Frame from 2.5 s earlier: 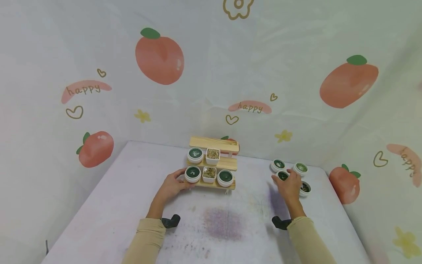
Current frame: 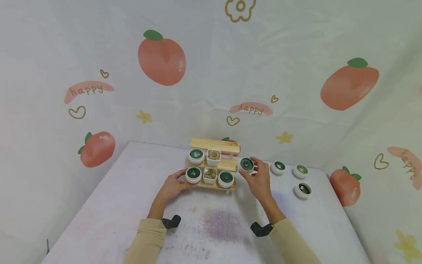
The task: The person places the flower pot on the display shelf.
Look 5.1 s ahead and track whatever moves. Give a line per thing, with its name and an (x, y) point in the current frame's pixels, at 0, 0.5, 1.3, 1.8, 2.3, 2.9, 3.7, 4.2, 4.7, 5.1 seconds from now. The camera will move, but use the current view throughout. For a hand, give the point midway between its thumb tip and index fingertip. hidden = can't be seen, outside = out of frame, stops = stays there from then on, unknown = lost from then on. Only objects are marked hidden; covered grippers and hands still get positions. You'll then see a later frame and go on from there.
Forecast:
round white pot with dark green plant: (247, 166) (237, 163) (231, 161) stops
right hand: (244, 165) (236, 164) (230, 161) (229, 160) (244, 165) (276, 172) (297, 184) (302, 189) (305, 190) (302, 188)

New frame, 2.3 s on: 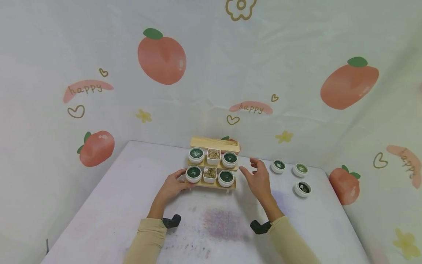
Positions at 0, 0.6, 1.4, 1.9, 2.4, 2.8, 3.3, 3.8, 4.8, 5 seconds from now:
round white pot with dark brown plant: (303, 189) (303, 189) (303, 189) (303, 188) (303, 188) (300, 187) (289, 175) (275, 167) (240, 151) (233, 148)
right hand: (244, 164) (276, 171) (297, 183) (302, 188) (304, 189) (301, 187) (288, 175) (274, 167) (239, 151) (232, 148)

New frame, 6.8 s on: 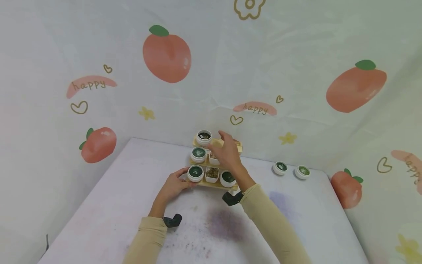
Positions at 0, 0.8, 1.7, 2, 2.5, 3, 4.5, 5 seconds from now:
round white pot with dark green plant: (280, 168) (280, 168) (280, 168) (280, 168) (281, 167) (280, 167) (277, 160) (265, 149)
right hand: (212, 138) (256, 151) (278, 161) (279, 165) (281, 166) (282, 168) (277, 161) (266, 150)

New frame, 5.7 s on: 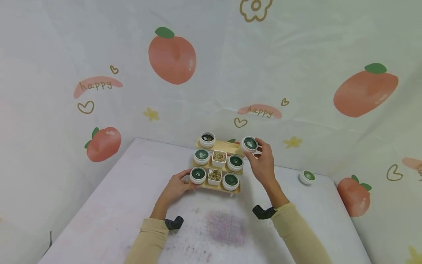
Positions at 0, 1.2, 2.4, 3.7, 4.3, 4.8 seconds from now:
round white pot with dark green plant: (249, 144) (224, 138) stops
right hand: (250, 145) (223, 138) (226, 140) (279, 165) (292, 174) (298, 175)

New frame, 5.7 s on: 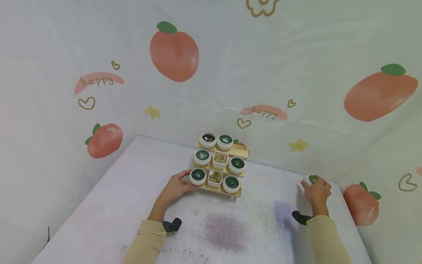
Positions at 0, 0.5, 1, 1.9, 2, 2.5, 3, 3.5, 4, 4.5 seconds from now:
round white pot with light green plant: (313, 180) (312, 181) (310, 181) (307, 171) (304, 169) (288, 160) (271, 153) (252, 147) (244, 147) (242, 145)
right hand: (310, 180) (312, 183) (311, 184) (309, 172) (306, 171) (288, 161) (270, 154) (252, 149) (244, 148) (242, 146)

